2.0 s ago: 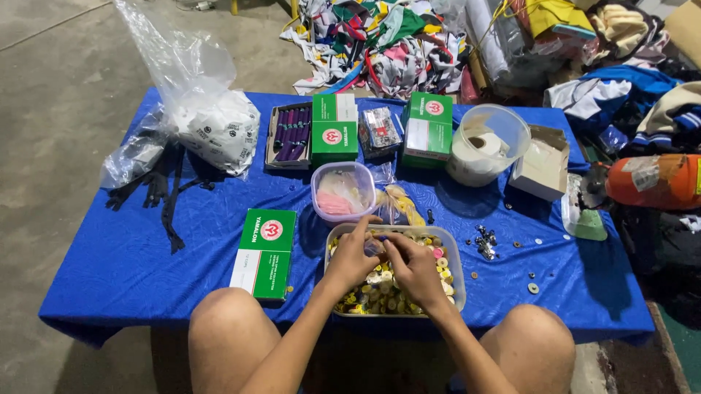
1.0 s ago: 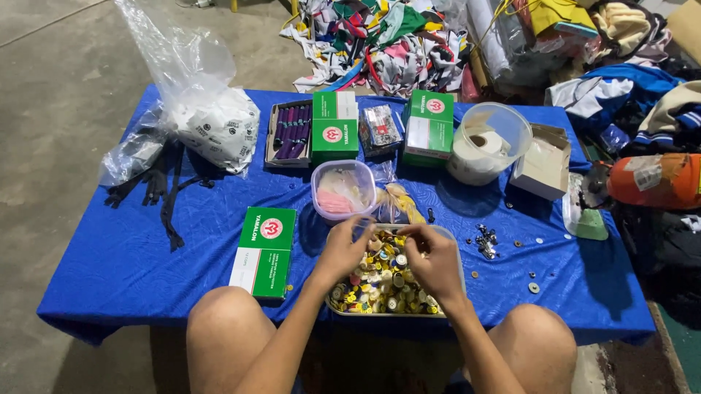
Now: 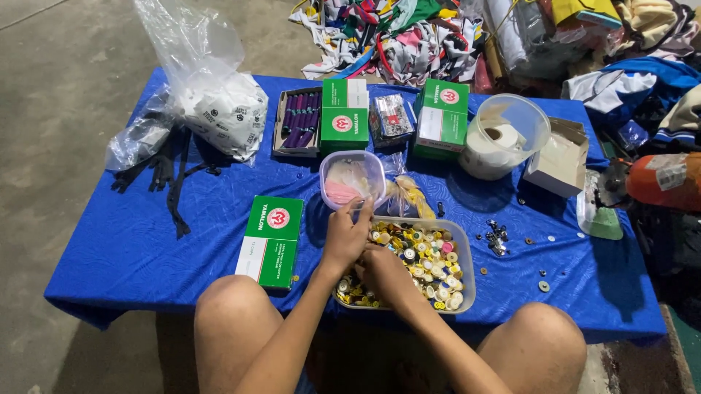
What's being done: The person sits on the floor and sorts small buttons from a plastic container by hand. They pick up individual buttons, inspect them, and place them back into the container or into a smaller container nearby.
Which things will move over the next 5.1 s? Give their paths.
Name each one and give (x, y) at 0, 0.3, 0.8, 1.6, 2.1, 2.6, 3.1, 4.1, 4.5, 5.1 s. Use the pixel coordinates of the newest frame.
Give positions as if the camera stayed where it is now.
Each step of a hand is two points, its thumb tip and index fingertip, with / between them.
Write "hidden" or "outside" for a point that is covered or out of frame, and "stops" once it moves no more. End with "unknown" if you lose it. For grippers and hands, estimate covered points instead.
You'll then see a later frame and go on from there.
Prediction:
small clear plastic bag of blue buttons: (358, 212) (358, 213) (379, 232) (380, 242) (348, 211) (352, 211) (353, 213) (372, 232) (370, 231) (369, 246)
left hand: (373, 200)/(374, 225) (375, 202)/(373, 221) (396, 240)/(386, 229) (387, 252)/(388, 241) (371, 207)/(366, 211) (372, 201)/(368, 212) (373, 203)/(368, 215) (394, 237)/(389, 236) (391, 236)/(390, 232) (393, 219)/(392, 223)
right hand: (360, 271)/(359, 268) (355, 263)/(354, 258) (411, 229)/(409, 221) (392, 245)/(385, 239) (388, 243)/(382, 235) (343, 293)/(345, 286) (343, 285)/(347, 280) (393, 237)/(392, 232) (398, 234)/(395, 225) (406, 236)/(392, 227)

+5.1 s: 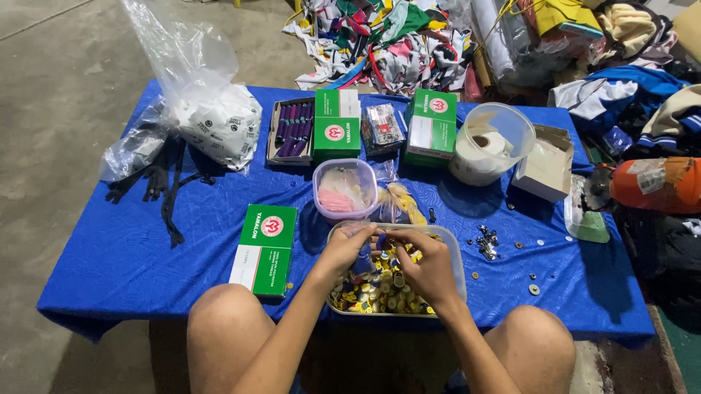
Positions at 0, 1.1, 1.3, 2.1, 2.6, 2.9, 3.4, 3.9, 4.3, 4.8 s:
small clear plastic bag of blue buttons: (361, 251) (358, 245) (363, 250) (349, 226) (357, 237) (370, 245) (369, 244) (337, 217) (350, 216) (354, 219)
left hand: (385, 224)/(384, 228) (367, 219)/(372, 221) (378, 227)/(381, 226) (370, 219)/(366, 219) (375, 234)/(368, 239) (382, 259)/(374, 255) (381, 258)/(386, 250) (357, 209)/(358, 221) (370, 206)/(370, 217) (374, 210)/(372, 220)
right hand: (397, 241)/(384, 232) (387, 241)/(383, 237) (377, 244)/(375, 239) (375, 271)/(369, 264) (375, 267)/(374, 262) (392, 242)/(390, 237) (384, 245)/(373, 242) (339, 297)/(337, 288) (333, 282)/(336, 276) (350, 268)/(347, 262)

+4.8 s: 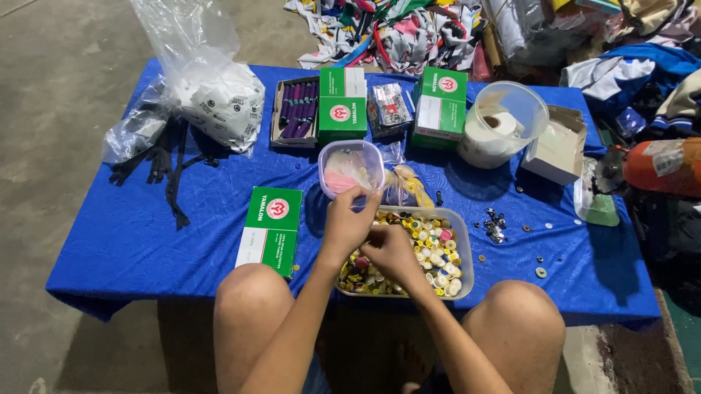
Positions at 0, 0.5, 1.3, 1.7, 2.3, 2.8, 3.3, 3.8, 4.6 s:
small clear plastic bag of blue buttons: (360, 200) (372, 214) (370, 216) (379, 226) (372, 222) (366, 230) (369, 242) (370, 241) (382, 234)
small blue button: hidden (399, 212) (404, 211) (385, 221) hidden hidden hidden hidden hidden
left hand: (381, 191)/(378, 201) (397, 213)/(396, 208) (387, 217)/(387, 210) (385, 234)/(395, 226) (389, 219)/(388, 220) (378, 233)/(373, 238) (383, 225)/(394, 225) (383, 218)/(393, 218) (395, 261)/(399, 238)
right hand: (356, 250)/(353, 244) (394, 213)/(395, 209) (406, 212)/(407, 200) (387, 229)/(382, 217) (411, 218)/(409, 215) (398, 246)/(397, 245) (391, 234)/(389, 226) (407, 227)/(403, 219) (388, 229)/(384, 232)

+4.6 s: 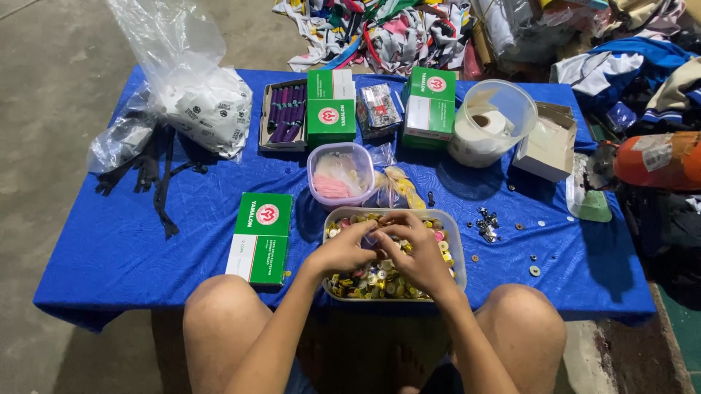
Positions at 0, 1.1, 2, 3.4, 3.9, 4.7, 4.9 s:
small clear plastic bag of blue buttons: (372, 238) (376, 239) (361, 208) (332, 194) (334, 197) (334, 198) (336, 203)
left hand: (385, 265)/(390, 241) (384, 248)/(386, 240) (377, 216)/(371, 204) (351, 184)/(349, 181) (358, 188)/(354, 186) (354, 191)/(349, 188) (354, 195)/(351, 197)
right hand: (377, 233)/(373, 235) (392, 244)/(388, 238) (411, 223)/(415, 220) (340, 270)/(339, 257) (347, 260)/(349, 257) (339, 272)/(338, 270) (358, 246)/(352, 239)

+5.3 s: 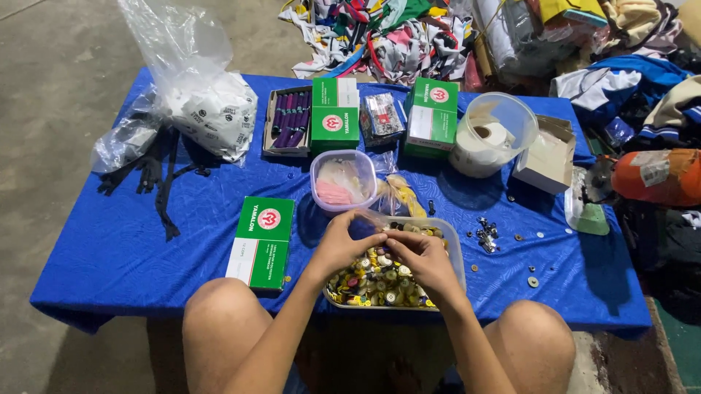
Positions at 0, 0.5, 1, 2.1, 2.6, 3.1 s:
small clear plastic bag of blue buttons: (365, 225) (361, 223) (362, 223) (375, 232) (365, 177) (361, 186)
left hand: (389, 236)/(379, 222) (384, 231)/(376, 217) (384, 232)/(379, 221) (390, 242)/(388, 225) (358, 208)/(334, 182) (380, 246)/(370, 249)
right hand: (388, 241)/(381, 231) (387, 233)/(383, 226) (382, 235)/(381, 226) (387, 230)/(389, 226) (370, 174)/(372, 173) (387, 186)/(388, 182)

